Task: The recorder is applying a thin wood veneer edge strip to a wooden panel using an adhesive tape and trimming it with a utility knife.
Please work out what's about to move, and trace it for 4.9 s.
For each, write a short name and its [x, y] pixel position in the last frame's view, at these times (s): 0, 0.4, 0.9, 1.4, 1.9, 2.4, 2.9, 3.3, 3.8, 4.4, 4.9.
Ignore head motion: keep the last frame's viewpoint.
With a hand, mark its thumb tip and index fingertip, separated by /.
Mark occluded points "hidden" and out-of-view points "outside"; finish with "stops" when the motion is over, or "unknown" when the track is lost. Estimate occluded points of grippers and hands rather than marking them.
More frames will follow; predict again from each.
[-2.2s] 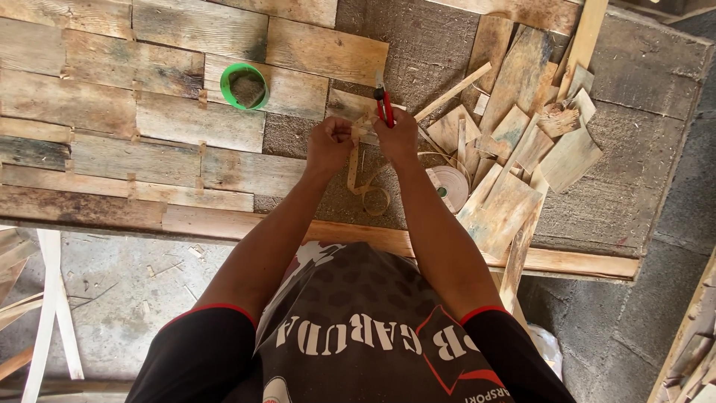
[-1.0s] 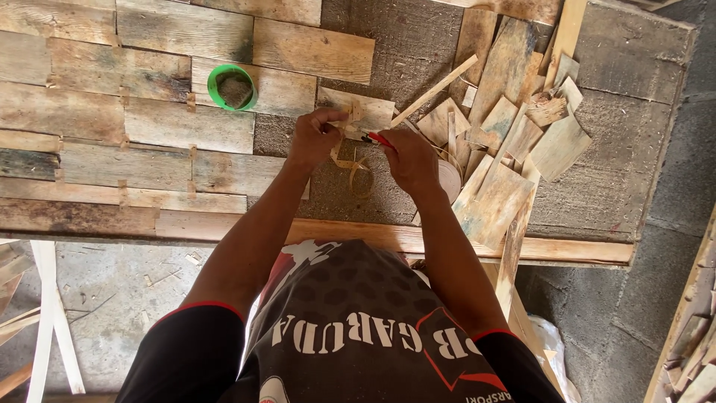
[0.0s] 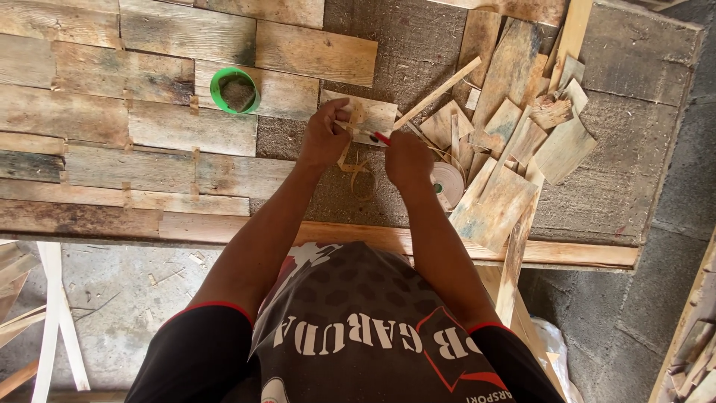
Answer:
red utility knife: [377, 137] [378, 106] [382, 104] [376, 110] [379, 124] [369, 139] [365, 138] [376, 131] [382, 101] [366, 118] [363, 116]
left hand: [348, 131]/[347, 99] [351, 137]/[350, 107] [347, 141]/[345, 130] [354, 143]/[342, 121] [347, 139]/[349, 123] [345, 135]/[347, 116] [346, 135]/[348, 119] [346, 138]/[349, 118] [348, 142]/[348, 128] [345, 140]/[330, 112] [355, 142]/[354, 140]
right hand: [388, 149]/[393, 147] [363, 118]/[367, 113] [373, 120]/[374, 116] [362, 128]/[367, 121] [381, 135]/[380, 126] [377, 148]/[375, 135] [375, 148]/[375, 139] [379, 143]/[386, 143] [367, 113]/[372, 107] [357, 139]/[356, 122] [361, 131]/[365, 121]

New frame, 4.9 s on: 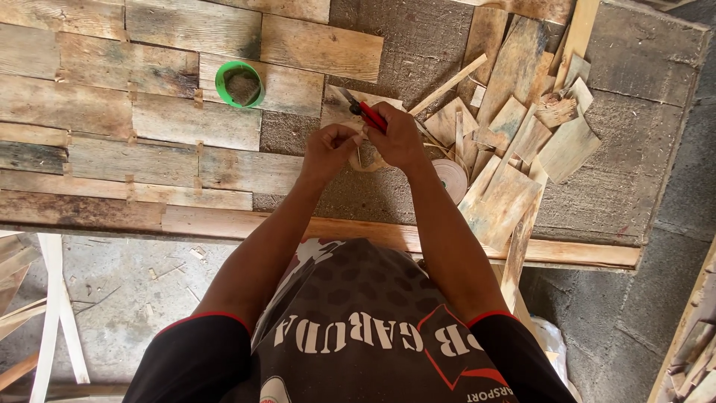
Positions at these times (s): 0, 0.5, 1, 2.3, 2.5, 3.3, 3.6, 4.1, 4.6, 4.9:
red utility knife: [367, 113] [372, 105] [384, 119] [374, 139] [387, 121] [381, 95] [371, 110] [385, 107] [381, 143] [376, 140]
left hand: [358, 139]/[358, 137] [359, 137]/[357, 129] [346, 134]/[346, 125] [352, 141]/[360, 114] [357, 136]/[358, 110] [353, 146]/[349, 139] [356, 141]/[351, 135] [361, 144]/[363, 135] [350, 137]/[354, 115] [352, 138]/[355, 118]
right hand: [365, 128]/[369, 118] [364, 122]/[366, 109] [386, 132]/[383, 121] [388, 148]/[387, 146] [386, 130]/[389, 131] [370, 107]/[375, 99] [361, 128]/[368, 122] [375, 122]/[380, 115] [392, 150]/[386, 134] [387, 149]/[383, 134]

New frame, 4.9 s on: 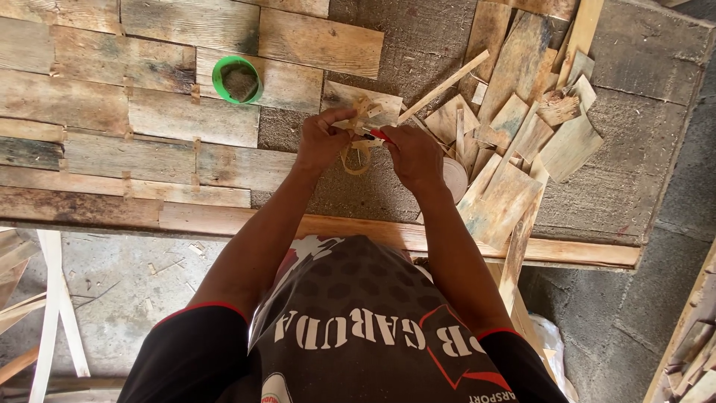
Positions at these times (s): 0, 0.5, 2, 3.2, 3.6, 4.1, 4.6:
red utility knife: [375, 134] [365, 132] [380, 108] [376, 138] [372, 138] [382, 131] [385, 100]
right hand: [386, 143]/[382, 128] [388, 145]/[379, 130] [368, 122]/[371, 118] [385, 146]/[383, 134] [383, 145]/[382, 135] [392, 144]/[398, 139] [372, 113]/[374, 108]

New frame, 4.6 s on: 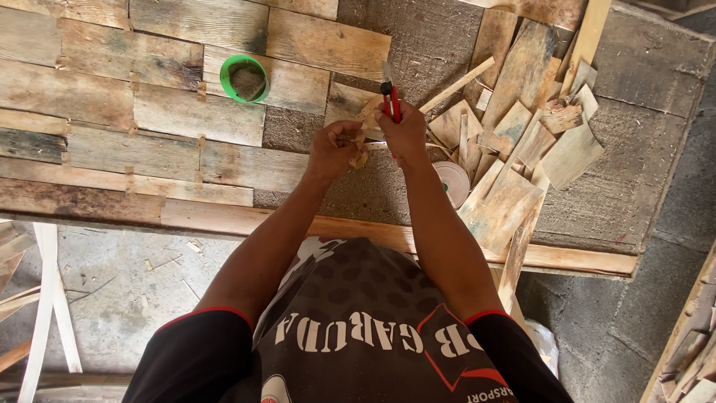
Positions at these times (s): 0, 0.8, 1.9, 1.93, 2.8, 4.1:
red utility knife: [390, 101] [390, 102] [383, 140] [383, 140] [391, 98] [389, 114]
left hand: [359, 144]/[360, 126] [367, 149]/[355, 122] [358, 138]/[365, 115] [358, 139]/[365, 116] [362, 144]/[367, 122] [370, 148]/[349, 100]
right hand: [377, 113]/[379, 109] [376, 120]/[381, 108] [389, 147]/[389, 134] [389, 147]/[389, 135] [375, 113]/[378, 105] [375, 137]/[378, 120]

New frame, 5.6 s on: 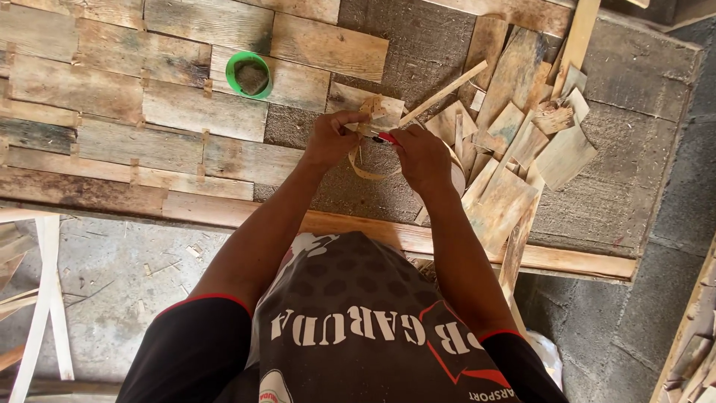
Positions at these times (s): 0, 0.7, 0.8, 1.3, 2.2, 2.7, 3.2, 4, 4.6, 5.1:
red utility knife: [383, 138] [377, 132] [379, 134] [385, 104] [381, 109] [398, 116] [382, 142] [389, 122] [384, 102] [380, 115]
left hand: [359, 137]/[367, 117] [364, 133]/[370, 113] [365, 132]/[370, 112] [363, 137]/[368, 120] [366, 139]/[344, 89] [361, 141]/[368, 123] [357, 139]/[365, 119] [359, 144]/[364, 122] [357, 146]/[352, 108] [368, 139]/[339, 85]
right hand: [393, 148]/[390, 133] [394, 141]/[391, 132] [397, 144]/[394, 136] [371, 115]/[373, 109] [367, 128]/[373, 120] [394, 124]/[393, 121] [389, 148]/[388, 139] [386, 130]/[392, 128] [377, 114]/[380, 116] [369, 134]/[374, 127]

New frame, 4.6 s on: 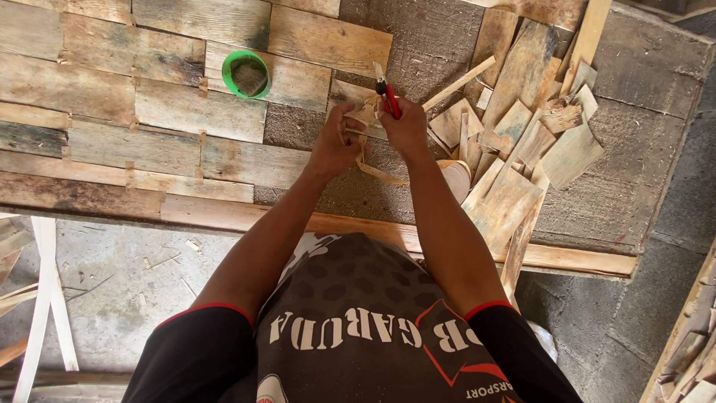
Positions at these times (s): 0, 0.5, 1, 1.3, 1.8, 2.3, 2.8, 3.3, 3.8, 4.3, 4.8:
red utility knife: [387, 97] [384, 113] [401, 107] [392, 141] [384, 144] [395, 124] [391, 100] [396, 100] [383, 113] [399, 103] [397, 144]
tan adhesive tape strip: [362, 163] [368, 161] [364, 165] [359, 162] [359, 162] [358, 162] [361, 165] [363, 162] [369, 161] [371, 151] [366, 153]
left hand: [359, 144]/[354, 105] [372, 138]/[341, 82] [366, 145]/[373, 130] [362, 141]/[367, 119] [366, 143]/[369, 121] [365, 145]/[367, 118] [362, 147]/[354, 112] [360, 142]/[334, 92] [368, 140]/[337, 86] [368, 148]/[376, 138] [365, 141]/[371, 120]
right hand: [380, 110]/[383, 111] [373, 133]/[378, 125] [393, 118]/[395, 112] [400, 149]/[396, 138] [394, 150]/[393, 144] [392, 134]/[400, 133] [378, 112]/[383, 106] [385, 114]/[388, 110] [371, 136]/[377, 125] [386, 118]/[390, 110] [408, 151]/[403, 138]

